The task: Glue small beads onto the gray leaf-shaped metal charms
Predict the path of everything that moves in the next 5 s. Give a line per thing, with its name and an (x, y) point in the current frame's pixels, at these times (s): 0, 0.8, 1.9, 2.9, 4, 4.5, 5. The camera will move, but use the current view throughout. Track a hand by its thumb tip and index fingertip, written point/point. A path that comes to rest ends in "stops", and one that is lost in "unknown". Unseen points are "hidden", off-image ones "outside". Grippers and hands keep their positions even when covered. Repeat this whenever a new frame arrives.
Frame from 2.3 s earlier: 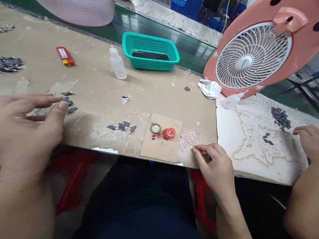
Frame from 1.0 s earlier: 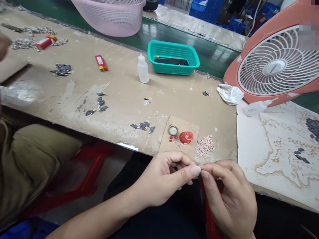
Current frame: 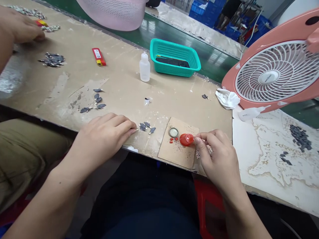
gray leaf-shaped metal charm: (138, 131) (145, 141) (188, 172) (186, 174) (184, 181) (145, 130) (121, 118)
tiny pale bead: (192, 138) (193, 142) (189, 171) hidden hidden hidden hidden
left hand: (136, 131)/(135, 131) (145, 141)/(145, 139) (189, 176)/(190, 166) (188, 178)/(195, 178) (186, 182)/(188, 189) (150, 135)/(148, 132) (125, 117)/(123, 106)
right hand: (198, 139)/(196, 140) (198, 142)/(196, 145) (194, 172)/(192, 173) (192, 173)/(188, 176) (192, 182)/(189, 181) (208, 162)/(207, 158) (213, 158)/(211, 158)

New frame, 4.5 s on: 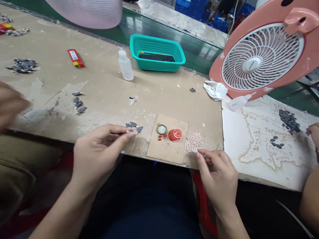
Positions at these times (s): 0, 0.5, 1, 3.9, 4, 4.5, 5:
gray leaf-shaped metal charm: (131, 131) (105, 121) (81, 111) stops
gray leaf-shaped metal charm: hidden hidden hidden (123, 145) (122, 140) (125, 146) (132, 146)
left hand: (134, 136)/(132, 133) (104, 120)/(101, 109) (186, 174)/(180, 183) (119, 143)/(121, 146) (116, 140)/(118, 143) (126, 145)/(126, 136) (130, 146)/(127, 144)
right hand: (197, 156)/(196, 152) (202, 151)/(201, 152) (189, 178)/(185, 179) (188, 145)/(189, 147) (189, 141)/(188, 143) (182, 134)/(180, 136) (181, 134)/(178, 136)

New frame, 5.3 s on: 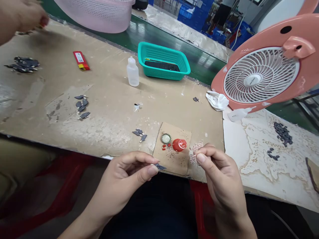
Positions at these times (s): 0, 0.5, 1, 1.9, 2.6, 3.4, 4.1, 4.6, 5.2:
gray leaf-shaped metal charm: (160, 167) (184, 184) (171, 177) (179, 177) (183, 182) (181, 183) (179, 189) (138, 150) (97, 111)
tiny pale bead: (195, 155) (195, 184) (187, 148) (195, 171) (188, 182) hidden hidden hidden hidden
left hand: (157, 169)/(157, 165) (184, 188)/(186, 182) (169, 180)/(172, 176) (178, 180)/(180, 175) (187, 186)/(192, 180) (183, 186)/(187, 183) (177, 186)/(180, 195) unknown
right hand: (198, 154)/(195, 155) (197, 185)/(196, 186) (193, 149)/(189, 148) (197, 171)/(195, 172) (192, 184)/(190, 183) (189, 185)/(186, 185) (187, 191)/(183, 188) (212, 157)/(209, 152) (212, 155)/(209, 155)

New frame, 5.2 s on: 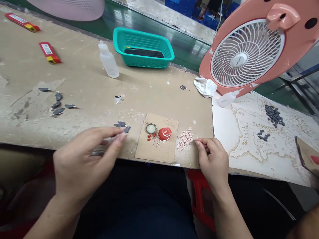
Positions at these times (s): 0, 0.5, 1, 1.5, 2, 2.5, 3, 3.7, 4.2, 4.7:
gray leaf-shaped metal charm: (127, 129) (127, 129) (127, 129) (127, 129) (128, 130) (121, 139) (128, 148) (155, 163) (148, 160) (163, 172)
tiny pale bead: hidden (183, 173) (176, 169) (169, 166) (172, 137) (169, 132) (167, 133) (173, 153) (171, 161) (168, 173)
left hand: (122, 137)/(121, 130) (182, 172)/(184, 177) (178, 175)/(169, 181) (151, 157)/(150, 162) (124, 132)/(126, 132) (115, 142)/(119, 140) (125, 151)/(128, 146) (154, 163)/(153, 162) (146, 161)/(143, 159) (165, 175)/(162, 172)
right hand: (198, 142)/(196, 143) (184, 172)/(182, 172) (175, 178)/(172, 174) (174, 165)/(171, 170) (176, 138)/(175, 140) (171, 133)/(171, 136) (170, 134)/(170, 137) (177, 154)/(175, 157) (175, 155)/(172, 157) (173, 172)/(170, 177)

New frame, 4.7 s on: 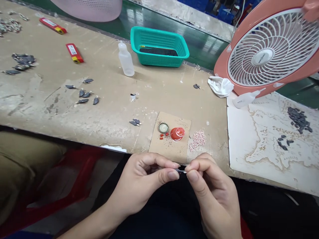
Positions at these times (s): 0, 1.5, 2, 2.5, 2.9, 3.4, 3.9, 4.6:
gray leaf-shaped metal charm: (180, 171) (177, 175) (173, 178) (112, 133) (78, 108) stops
left hand: (181, 173)/(180, 170) (179, 175)/(179, 180) (175, 179)/(174, 186) unknown
right hand: (190, 171)/(187, 176) (185, 173)/(182, 177) (178, 177)/(173, 175) (208, 144)/(206, 144) (210, 140)/(208, 139) (208, 136)/(205, 135) (214, 138)/(213, 142) (194, 178)/(193, 176)

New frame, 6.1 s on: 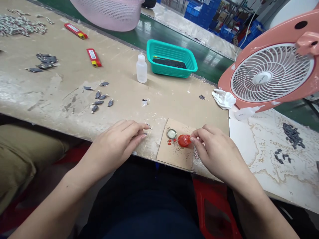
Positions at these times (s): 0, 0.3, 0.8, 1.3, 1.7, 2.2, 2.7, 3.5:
gray leaf-shaped metal charm: hidden (146, 137) (173, 154) (188, 170) (186, 171) (187, 172) (188, 172) (189, 176)
tiny pale bead: (189, 138) (192, 137) (207, 149) (196, 169) (188, 172) (187, 172) (188, 171) (189, 177)
left hand: (145, 136)/(147, 131) (146, 139)/(150, 135) (170, 156)/(171, 151) (184, 174)/(188, 168) (185, 177)/(189, 170) (185, 175)/(190, 170) (186, 175)/(191, 170) (184, 177)/(195, 176)
right hand: (195, 138)/(193, 141) (195, 137)/(194, 141) (210, 147)/(208, 152) (199, 169)/(197, 174) (192, 172)/(190, 176) (192, 171)/(190, 176) (192, 171)/(190, 177) (192, 180)/(190, 176)

